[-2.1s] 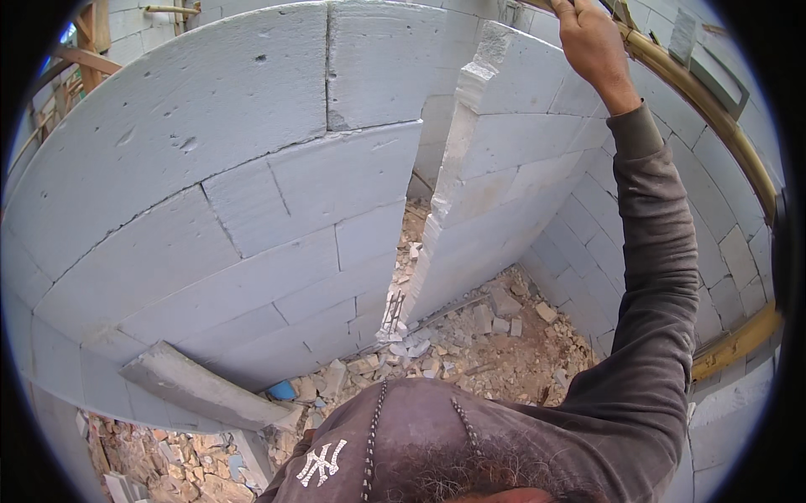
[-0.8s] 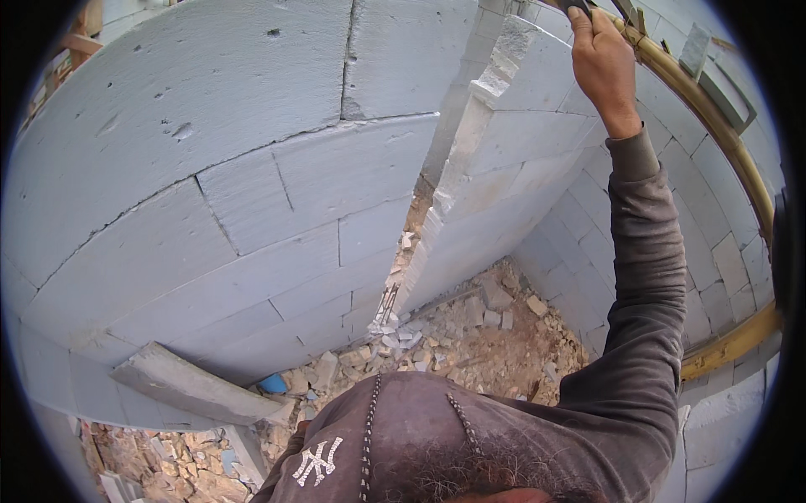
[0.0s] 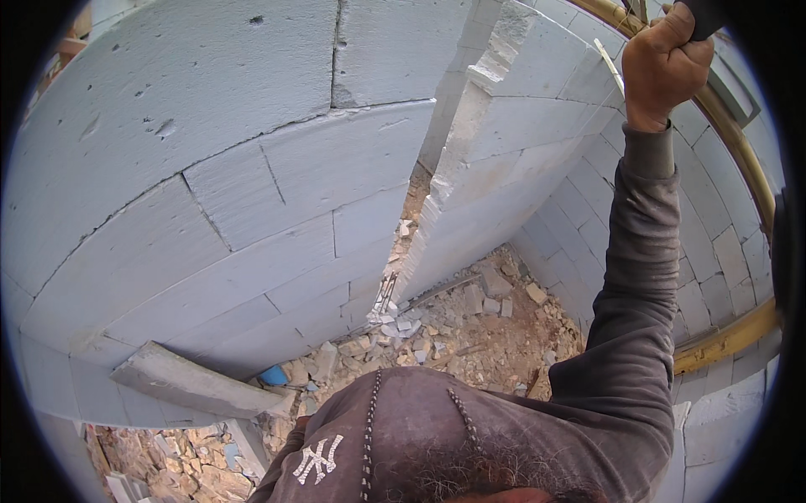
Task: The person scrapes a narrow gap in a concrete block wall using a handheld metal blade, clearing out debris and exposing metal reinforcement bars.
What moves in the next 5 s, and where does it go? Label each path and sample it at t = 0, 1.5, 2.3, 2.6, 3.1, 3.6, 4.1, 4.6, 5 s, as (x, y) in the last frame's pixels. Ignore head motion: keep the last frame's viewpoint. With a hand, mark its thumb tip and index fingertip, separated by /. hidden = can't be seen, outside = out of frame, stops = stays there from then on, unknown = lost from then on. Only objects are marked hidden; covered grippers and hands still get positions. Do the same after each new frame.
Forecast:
dark metal machete: hidden (491, 100) (499, 65) (596, 47) (638, 25) (477, 118) (475, 124) (471, 152) (580, 55)
right hand: (667, 3)/(653, 9) (517, 124)/(527, 138) (527, 95)/(538, 115) (558, 89)/(553, 103) (601, 55)/(586, 82) (504, 157)/(514, 173) (499, 152)/(506, 167) (491, 175)/(500, 188) (555, 90)/(550, 113)

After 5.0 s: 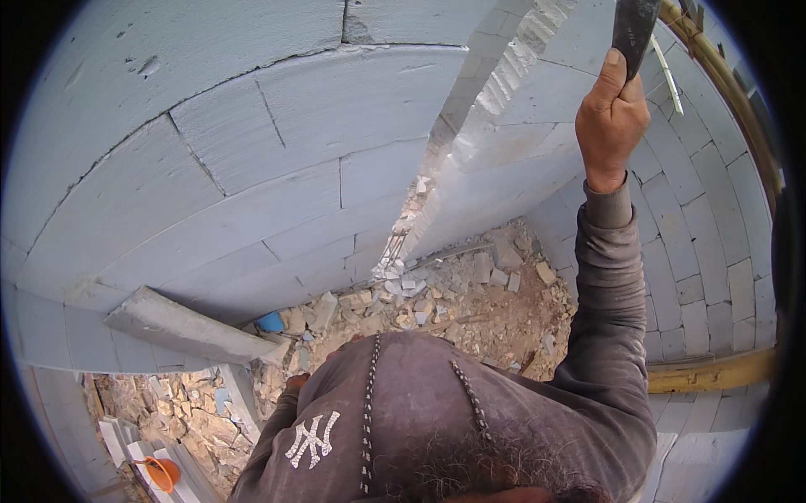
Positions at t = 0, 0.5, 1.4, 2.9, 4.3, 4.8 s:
dark metal machete: (635, 31) (530, 43) (551, 77) (444, 222) (510, 94) (457, 157)
left hand: (319, 381)/(312, 373) (328, 377)/(322, 371) (325, 384)/(321, 378) (325, 384)/(320, 382) (322, 405)/(317, 396) (316, 388)/(318, 383)
right hand: (603, 61)/(594, 86) (545, 91)/(543, 111) (516, 145)/(515, 156) (458, 244)/(465, 256) (475, 158)/(471, 169) (459, 188)/(464, 202)

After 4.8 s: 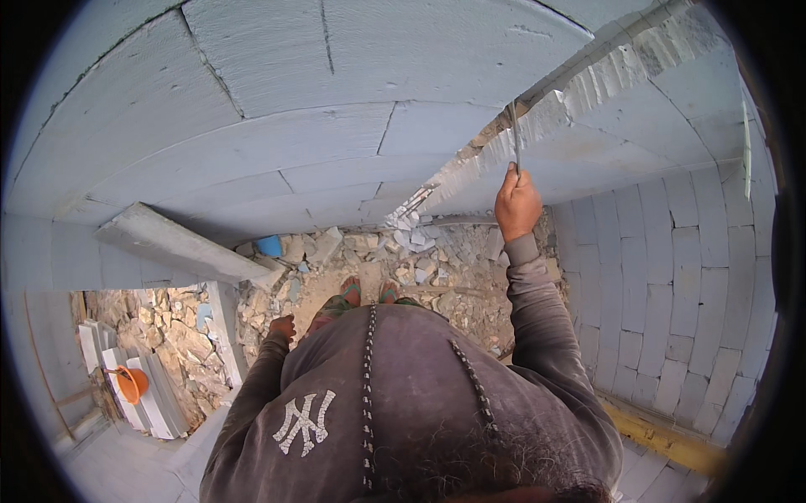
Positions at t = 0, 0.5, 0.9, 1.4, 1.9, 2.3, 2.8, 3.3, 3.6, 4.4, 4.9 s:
dark metal machete: (516, 136) (491, 163) (479, 182) (441, 329) (470, 293) (480, 317) (481, 314) (466, 284) (444, 271) (375, 232) (366, 235)
left hand: (298, 326)/(301, 321) (289, 324)/(292, 322) (280, 328)/(281, 321) (278, 321)/(277, 315) (360, 217)/(331, 201) (383, 198)/(336, 178) (292, 321)/(289, 304) (314, 336)/(309, 327) (373, 278)/(370, 261) (378, 235)/(381, 231) (367, 237)/(369, 233)
right hand: (509, 169)/(509, 185) (490, 186)/(491, 200) (479, 206)/(480, 218) (437, 342)/(437, 343) (466, 307)/(461, 315) (474, 321)/(468, 330) (474, 323)/(471, 330) (464, 296)/(464, 302) (427, 297)/(426, 301) (392, 240)/(395, 239) (378, 236)/(379, 231)

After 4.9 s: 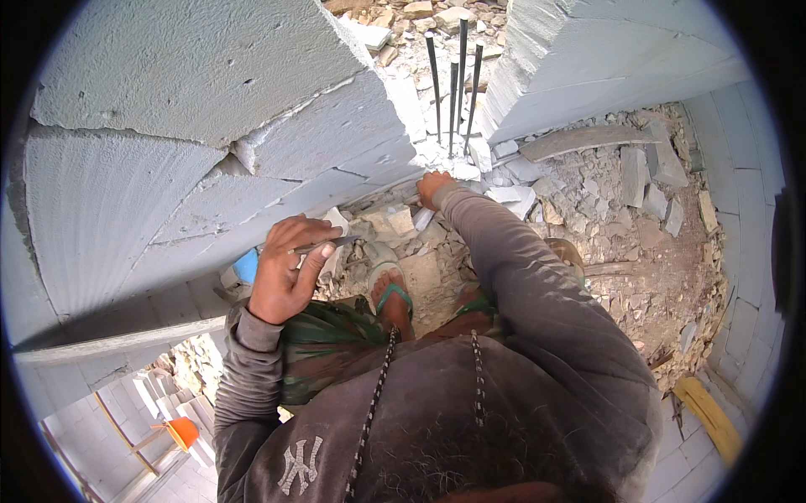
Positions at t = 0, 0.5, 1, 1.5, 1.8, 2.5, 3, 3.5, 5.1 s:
dark metal machete: (327, 244) (371, 230) (369, 217) (335, 247) (332, 240) (342, 239) (356, 239) (369, 245) (383, 258)
thin wooden stick: (390, 190) (621, 226) (652, 200) (615, 216) stops
left hand: (329, 248)/(335, 233) (368, 231)/(376, 219) (367, 216)/(374, 204) (343, 250)/(347, 234) (342, 244)/(347, 230) (353, 243)/(359, 230) (357, 246)/(364, 232) (365, 254)/(373, 240) (379, 264)/(389, 252)
right hand: (425, 201)/(427, 190) (600, 190)/(628, 201) (595, 219)/(603, 189) (462, 159)/(490, 155) (464, 182)/(482, 181) (457, 183)/(465, 176) (456, 171)/(455, 170) (455, 172)/(463, 138) (438, 183)/(441, 156)

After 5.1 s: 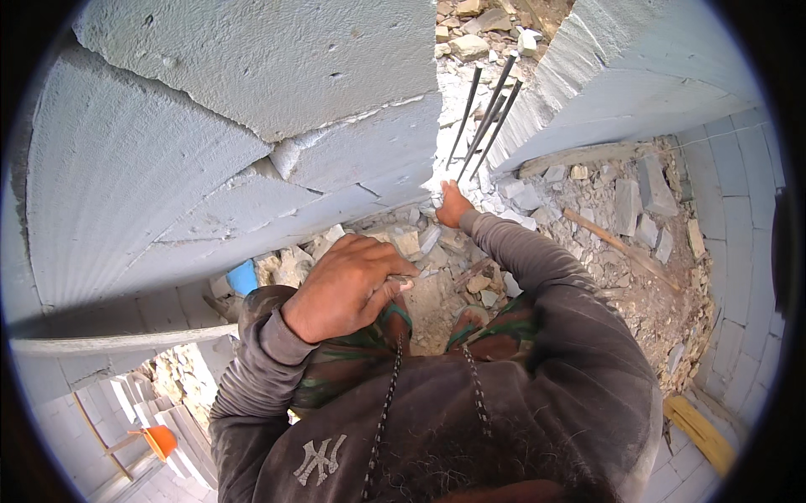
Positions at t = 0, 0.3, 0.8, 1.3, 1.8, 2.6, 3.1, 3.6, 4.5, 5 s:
dark metal machete: (405, 279) (393, 282) (406, 287) (402, 285) (385, 286) (390, 287) (403, 288) (407, 279) (390, 272) (449, 245)
left hand: (402, 285)/(411, 274) (384, 292)/(400, 275) (387, 294)/(415, 278) (391, 293)/(411, 279) (385, 293)/(395, 281) (391, 291)/(403, 279) (400, 294)/(414, 282) (406, 288)/(415, 276) (396, 279)/(400, 268) (437, 259)/(444, 248)
right hand: (438, 209)/(443, 182) (430, 196)/(435, 180) (438, 205)/(434, 183) (472, 218)/(464, 190) (470, 150)/(464, 155) (477, 140)/(467, 146) (477, 196)/(477, 170) (462, 203)/(467, 178) (419, 171)/(415, 168) (455, 251)/(457, 250)

